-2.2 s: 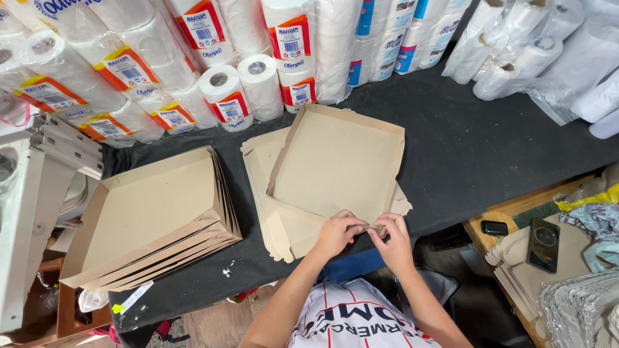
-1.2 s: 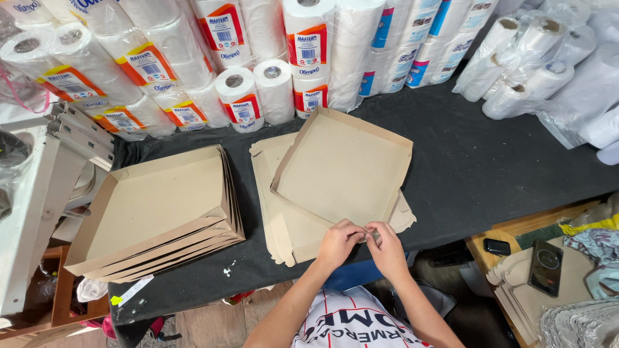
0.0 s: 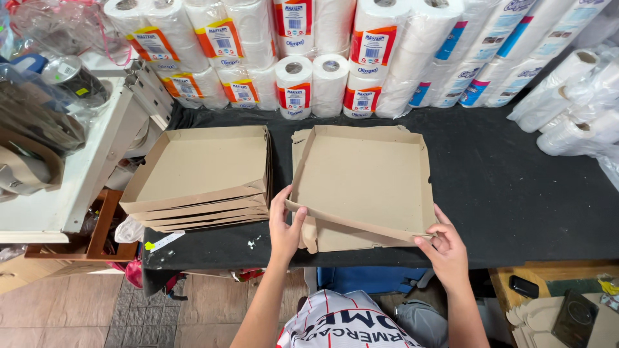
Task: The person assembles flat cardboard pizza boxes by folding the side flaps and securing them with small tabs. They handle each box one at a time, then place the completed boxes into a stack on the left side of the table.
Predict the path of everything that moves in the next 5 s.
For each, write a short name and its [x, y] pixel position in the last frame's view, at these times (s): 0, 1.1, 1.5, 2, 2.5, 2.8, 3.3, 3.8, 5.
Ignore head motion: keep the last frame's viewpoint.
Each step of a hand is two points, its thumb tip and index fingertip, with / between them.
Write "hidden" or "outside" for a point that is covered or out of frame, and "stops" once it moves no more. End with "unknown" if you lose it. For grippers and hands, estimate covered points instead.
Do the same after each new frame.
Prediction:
brown cardboard pizza box tray: [362, 182] [201, 174] [191, 163] stops
left hand: [303, 208]/[291, 187] [136, 233]/[88, 226] [122, 205]/[84, 196] [157, 201]/[118, 192] [184, 199]/[164, 189] [184, 205]/[166, 201] [187, 206]/[172, 201] [187, 202]/[169, 195] [181, 201]/[172, 190]
right hand: [418, 241]/[426, 236] [289, 194]/[293, 166] [258, 182]/[262, 154] [251, 191]/[256, 165] [255, 187]/[257, 165] [261, 187]/[259, 166] [264, 187]/[262, 166] [262, 191]/[267, 163] [255, 188]/[250, 166]

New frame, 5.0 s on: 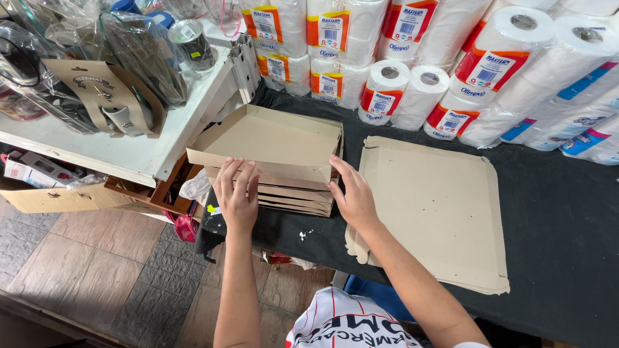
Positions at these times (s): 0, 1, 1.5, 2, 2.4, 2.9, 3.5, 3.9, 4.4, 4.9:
brown cardboard pizza box tray: [429, 208] [429, 208] [428, 206] [434, 208] [439, 209] [447, 204] [463, 165] [460, 230] [438, 227] [433, 221]
left hand: [257, 174]/[254, 163] [369, 227]/[363, 208] [382, 250]/[380, 220] [384, 237]/[377, 222] [383, 237]/[379, 228] [374, 229]/[361, 216] [387, 227]/[364, 193] [398, 213]/[375, 190] [362, 212]/[362, 201] [468, 312]/[473, 287]
right hand: [327, 181]/[329, 158] [401, 217]/[410, 194] [478, 254]/[493, 241] [504, 255]/[517, 245] [512, 252]/[516, 236] [504, 264]/[518, 235] [521, 250]/[539, 233] [545, 236]/[567, 216] [506, 262]/[508, 240] [513, 264]/[506, 237]

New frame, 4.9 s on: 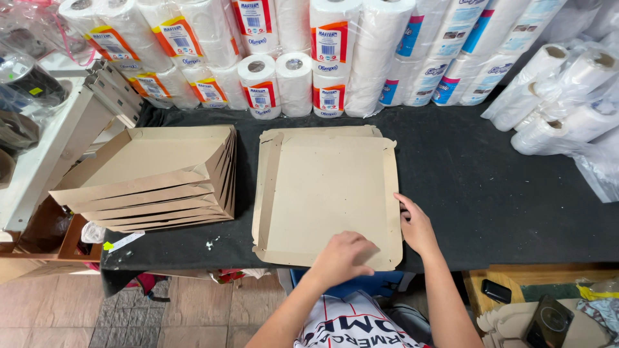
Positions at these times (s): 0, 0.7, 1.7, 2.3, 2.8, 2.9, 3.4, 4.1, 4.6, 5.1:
brown cardboard pizza box tray: [332, 198] [334, 192] [332, 191] [332, 190] [332, 190] [333, 189] [328, 182] [342, 189] [347, 187] [349, 187]
left hand: [373, 273]/[374, 249] [382, 249]/[382, 251] [380, 246]/[382, 247] [383, 249]/[384, 249] [366, 250]/[370, 244] [354, 250]/[358, 241] [324, 253]/[322, 251] [353, 274]/[358, 257] [369, 247]/[370, 249] [378, 250]/[379, 251]
right hand: [402, 217]/[393, 194] [400, 252]/[401, 251] [398, 248]/[398, 248] [386, 247]/[393, 240] [399, 241]/[400, 234] [404, 237]/[404, 230] [395, 228]/[399, 208] [397, 233]/[390, 227] [389, 261]/[392, 250] [397, 255]/[397, 258]

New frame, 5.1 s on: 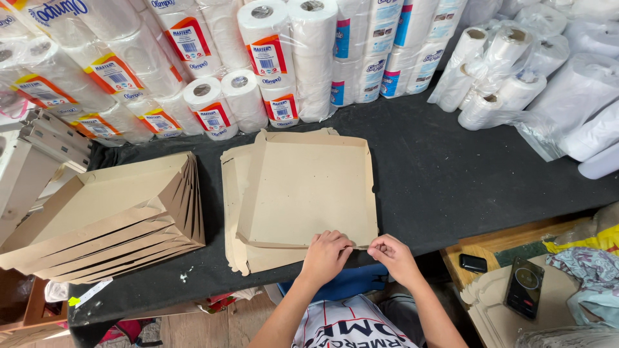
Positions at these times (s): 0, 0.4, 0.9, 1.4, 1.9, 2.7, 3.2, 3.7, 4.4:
left hand: [350, 248]/[352, 248] [351, 247]/[355, 249] [351, 246]/[356, 247] [346, 247]/[349, 243] [321, 245]/[325, 243] [326, 241]/[330, 239] [315, 250]/[315, 240] [258, 258]/[263, 252] [304, 264]/[308, 261]
right hand: [369, 249]/[369, 252] [362, 247]/[365, 251] [370, 246]/[372, 250] [368, 239]/[370, 232] [365, 234]/[368, 230] [374, 225]/[371, 218] [386, 220]/[386, 209] [364, 233]/[370, 212] [309, 273]/[313, 264]

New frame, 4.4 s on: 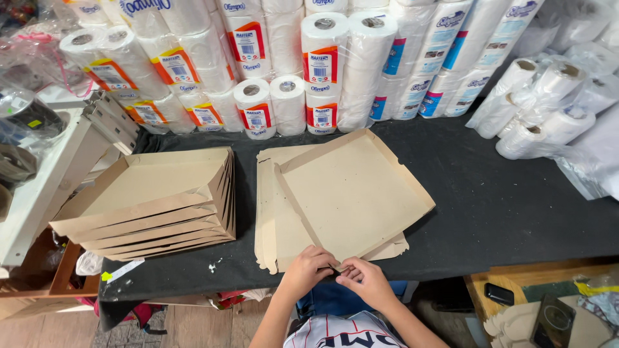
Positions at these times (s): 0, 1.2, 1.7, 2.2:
right hand: [337, 279]/[340, 271] [347, 270]/[352, 279] [344, 274]/[350, 269] [344, 277]/[348, 272]

